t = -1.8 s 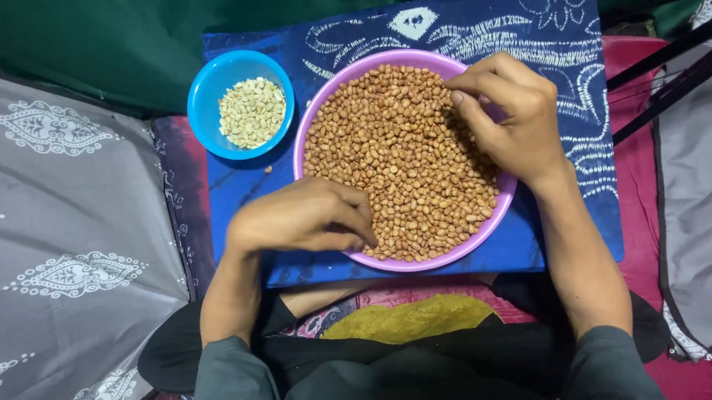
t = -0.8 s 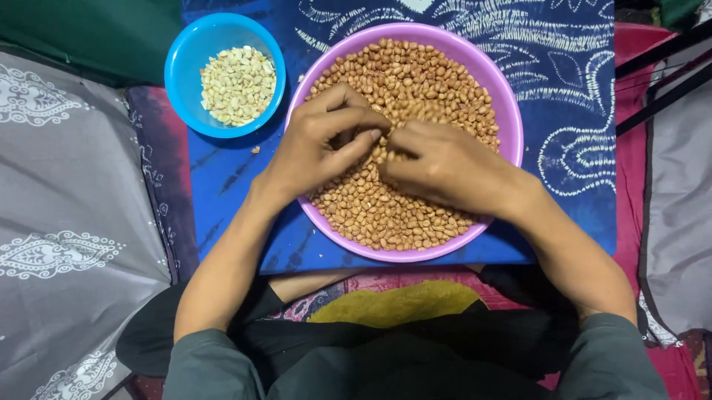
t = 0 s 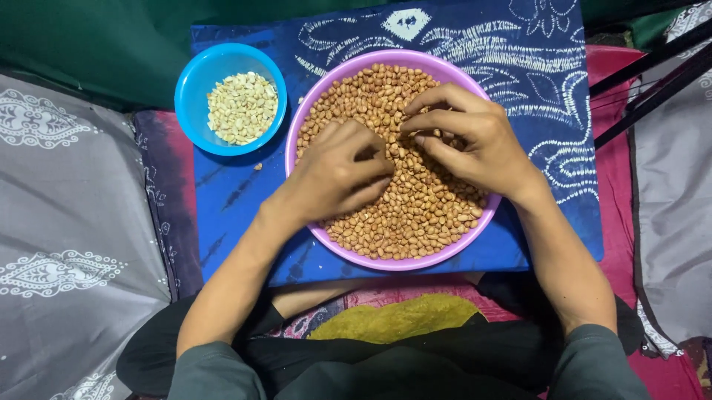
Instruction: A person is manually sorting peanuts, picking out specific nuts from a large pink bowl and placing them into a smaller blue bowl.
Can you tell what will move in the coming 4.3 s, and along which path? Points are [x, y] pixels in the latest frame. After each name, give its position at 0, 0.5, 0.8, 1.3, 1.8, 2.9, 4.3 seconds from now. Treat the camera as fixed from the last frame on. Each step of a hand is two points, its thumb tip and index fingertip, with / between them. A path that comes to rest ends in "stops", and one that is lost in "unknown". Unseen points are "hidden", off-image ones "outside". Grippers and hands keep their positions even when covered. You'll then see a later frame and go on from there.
left hand: [384, 179]/[387, 169] [388, 189]/[386, 176] [390, 179]/[390, 165] [392, 188]/[386, 178] [407, 171]/[397, 165] [388, 178]/[385, 106] [354, 131]/[370, 112]
right hand: [424, 145]/[405, 130] [419, 140]/[406, 129] [417, 131]/[408, 126] [416, 126]/[409, 120] [416, 119]/[411, 116] [391, 185]/[380, 116] [367, 236]/[358, 224]

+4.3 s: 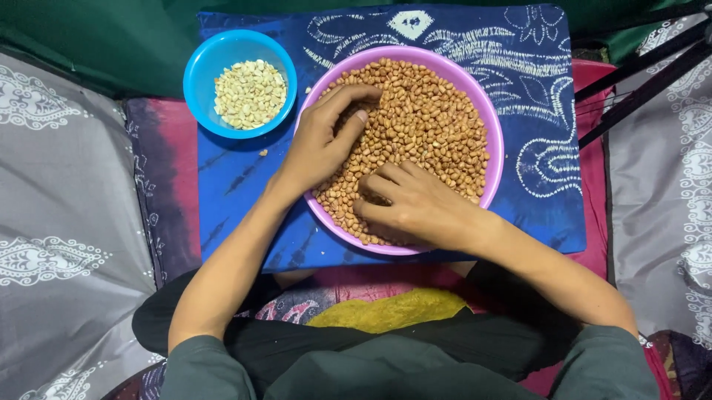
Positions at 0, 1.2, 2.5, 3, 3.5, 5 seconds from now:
pale peanut half: hidden hidden hidden [399, 144] [291, 61] hidden
left hand: [364, 113]/[381, 95] [389, 148]/[392, 133] [403, 156]/[396, 154] [400, 145]/[400, 140] [295, 67]/[293, 65] [372, 140]/[359, 133]
right hand: [370, 220]/[362, 207] [409, 113]/[405, 106] [413, 106]/[410, 101] [411, 126]/[403, 121] [416, 115]/[410, 110] [412, 112]/[408, 108]

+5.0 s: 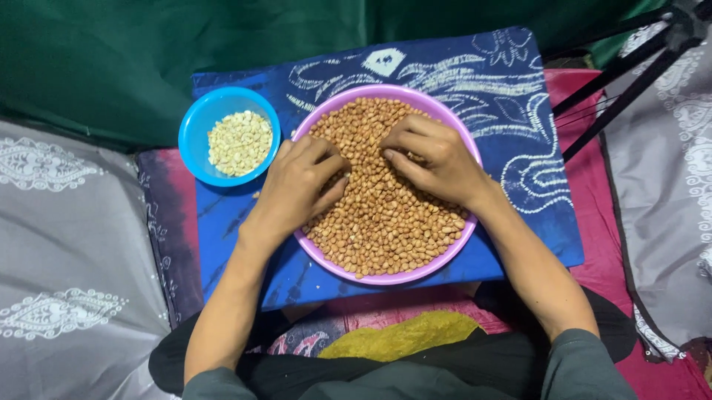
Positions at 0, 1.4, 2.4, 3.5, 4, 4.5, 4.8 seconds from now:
pale peanut half: hidden hidden hidden hidden [369, 157] [357, 149] [333, 138]
left hand: [352, 180]/[340, 174] [365, 164]/[370, 158] [236, 131]/[238, 127] [253, 110]/[249, 91] [365, 158]/[369, 139] [358, 155]/[358, 143] [332, 139]/[331, 138]
right hand: [386, 152]/[383, 148] [374, 169]/[366, 161] [383, 145]/[379, 141] [384, 143]/[379, 136] [379, 152]/[372, 146] [375, 159]/[368, 152] [396, 129]/[392, 124]

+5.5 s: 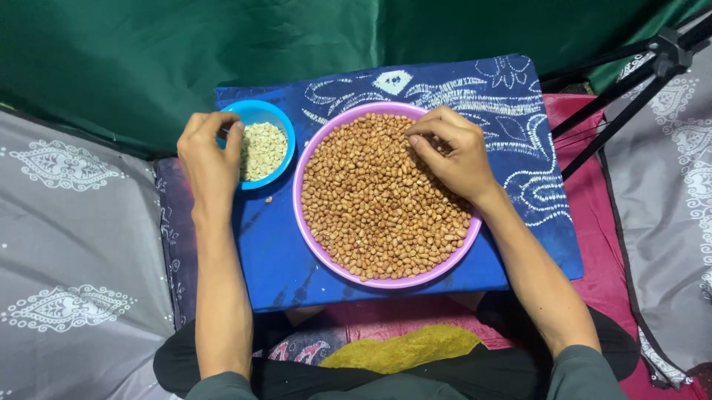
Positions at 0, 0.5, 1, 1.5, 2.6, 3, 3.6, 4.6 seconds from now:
left hand: [237, 125]/[238, 122] [262, 124]/[268, 117] [374, 219]/[376, 170] [357, 182]/[367, 165] [353, 185]/[364, 163] [351, 186]/[364, 163] [365, 179]/[371, 166] [343, 156]/[341, 150]
right hand: [412, 135]/[407, 134] [423, 125]/[417, 126] [379, 246]/[366, 156] [398, 195]/[377, 166] [373, 219]/[371, 214] [364, 221]/[365, 215] [375, 173]/[377, 169] [384, 169]/[380, 163]

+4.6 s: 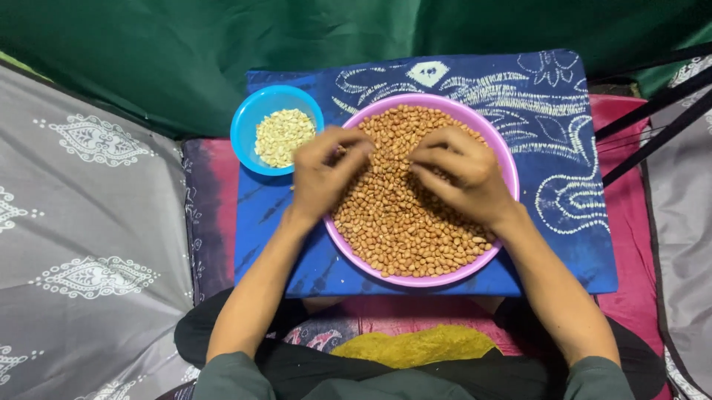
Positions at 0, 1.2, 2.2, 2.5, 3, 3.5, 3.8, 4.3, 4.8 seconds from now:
pale peanut half: hidden hidden hidden hidden [401, 179] [388, 166] [386, 167] hidden hidden
left hand: [373, 148]/[372, 142] [364, 166]/[366, 161] [368, 166]/[375, 164] [368, 163]/[377, 161] [379, 176]/[388, 165] [384, 169]/[377, 147] [385, 174]/[378, 146] [272, 116]/[266, 90] [370, 170]/[379, 165]
right hand: [414, 164]/[411, 158] [368, 241]/[362, 234] [382, 217]/[378, 211] [375, 224]/[370, 212] [403, 183]/[408, 177] [393, 163]/[394, 162] [398, 164]/[396, 162] [411, 194]/[410, 186] [411, 214]/[413, 205]

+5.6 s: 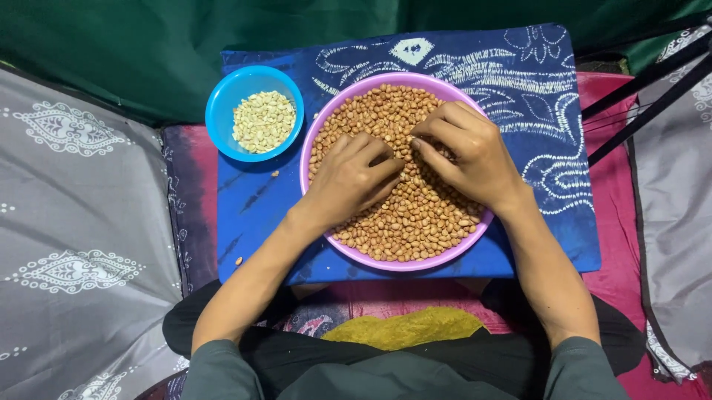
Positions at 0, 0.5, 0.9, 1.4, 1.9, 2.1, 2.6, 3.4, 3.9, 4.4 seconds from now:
left hand: [395, 174]/[397, 166] [402, 177]/[398, 166] [267, 108]/[267, 109] [259, 104]/[262, 103] [330, 146]/[339, 135] [387, 139]/[391, 115] [400, 137]/[397, 115] [349, 160]/[358, 154] [372, 172]/[368, 170] [374, 174]/[376, 170]
right hand: [418, 140]/[417, 135] [411, 141]/[413, 137] [417, 136]/[423, 135] [413, 136]/[419, 133] [414, 131]/[411, 128] [410, 130]/[408, 126] [405, 137]/[398, 126] [410, 135]/[406, 130] stops

